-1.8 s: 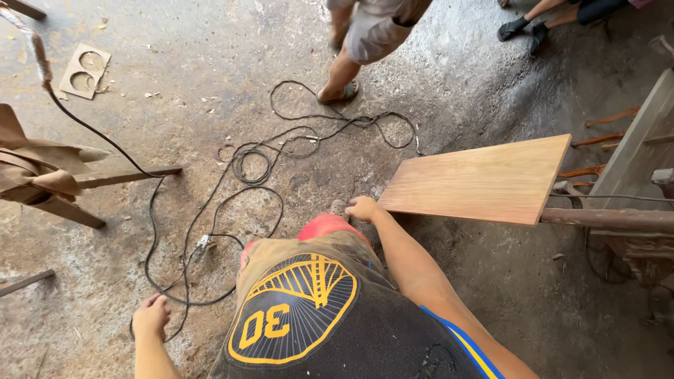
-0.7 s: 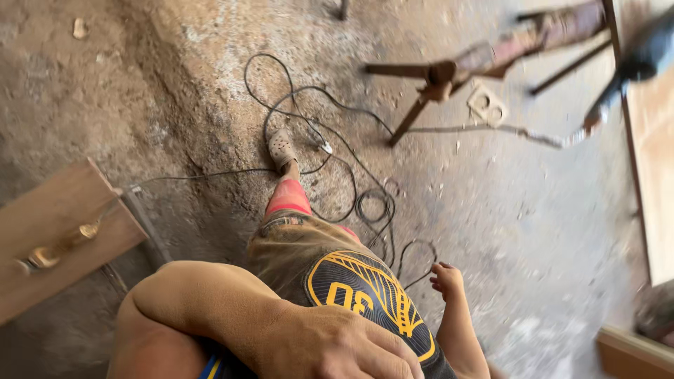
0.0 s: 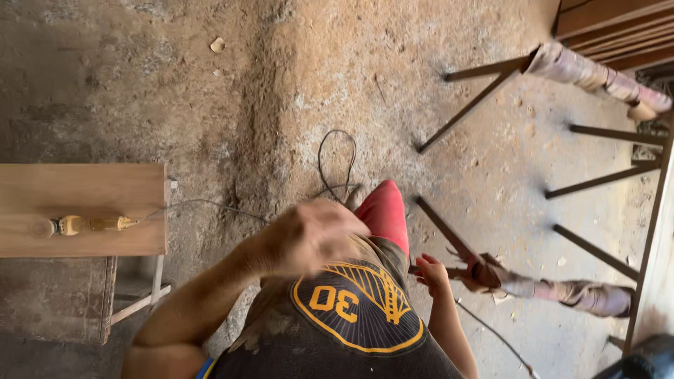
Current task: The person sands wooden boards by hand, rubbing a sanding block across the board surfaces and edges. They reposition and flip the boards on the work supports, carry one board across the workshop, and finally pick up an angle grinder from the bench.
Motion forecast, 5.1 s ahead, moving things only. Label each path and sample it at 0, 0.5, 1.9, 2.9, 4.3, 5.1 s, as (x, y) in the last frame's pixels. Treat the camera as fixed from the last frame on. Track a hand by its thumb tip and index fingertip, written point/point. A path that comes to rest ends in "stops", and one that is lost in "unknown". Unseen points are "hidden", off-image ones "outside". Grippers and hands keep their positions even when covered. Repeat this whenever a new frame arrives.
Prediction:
reddish-brown wooden board: hidden hidden outside outside outside (442, 67)
left hand: (344, 251)/(351, 234) (275, 176)/(272, 182) outside outside outside (459, 27)/(459, 48)
right hand: (414, 254)/(417, 249) (431, 137)/(431, 138) outside outside outside (304, 44)/(303, 52)

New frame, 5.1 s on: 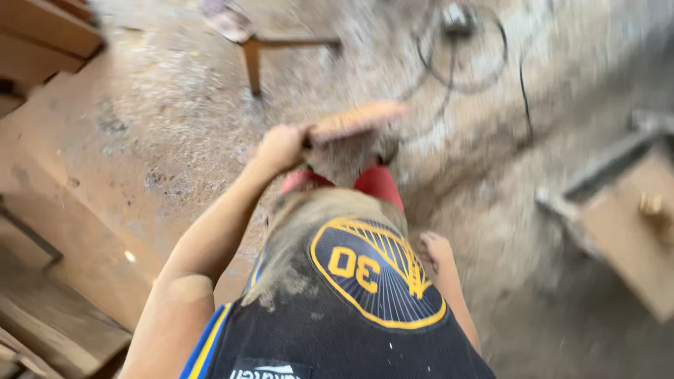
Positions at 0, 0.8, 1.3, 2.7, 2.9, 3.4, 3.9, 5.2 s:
reddish-brown wooden board: (353, 121) (250, 156) (252, 165) outside outside outside outside outside
left hand: (310, 147)/(321, 126) (272, 162)/(275, 144) (264, 199)/(270, 181) outside outside outside outside (221, 34)/(176, 51)
right hand: (420, 231)/(420, 226) (361, 135)/(356, 90) (315, 149)/(303, 135) outside outside outside outside outside

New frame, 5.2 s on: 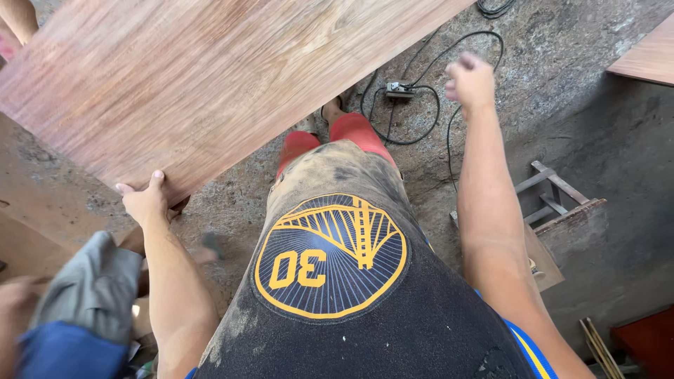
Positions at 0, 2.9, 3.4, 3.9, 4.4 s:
reddish-brown wooden board: (216, 74) hidden (205, 35) (272, 8) (268, 3)
right hand: (450, 72)/(460, 55) (413, 139)/(430, 137) (483, 65)/(488, 62) outside outside

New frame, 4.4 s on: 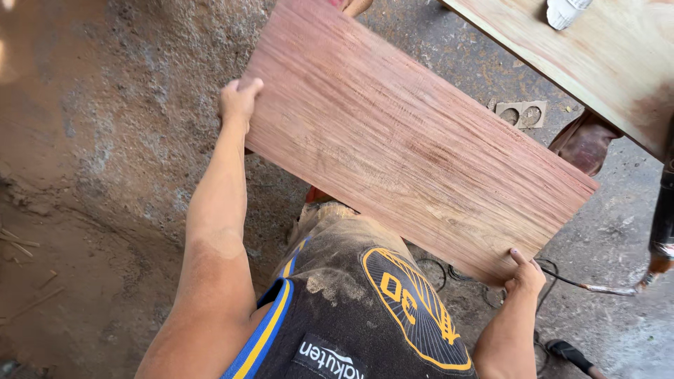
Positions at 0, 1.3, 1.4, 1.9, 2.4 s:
reddish-brown wooden board: (405, 142) (382, 125) stops
teal angle grinder with sanding disc: (663, 205) (663, 205) (663, 205) outside outside
left hand: (262, 82)/(254, 81) (439, 169)/(450, 125) (460, 172)/(474, 126) (451, 166)/(458, 104) (450, 165)/(455, 104)
right hand: (512, 246)/(522, 246) (520, 236)/(531, 226) (554, 243)/(568, 234) (607, 213)/(617, 210) (559, 192)/(563, 183)

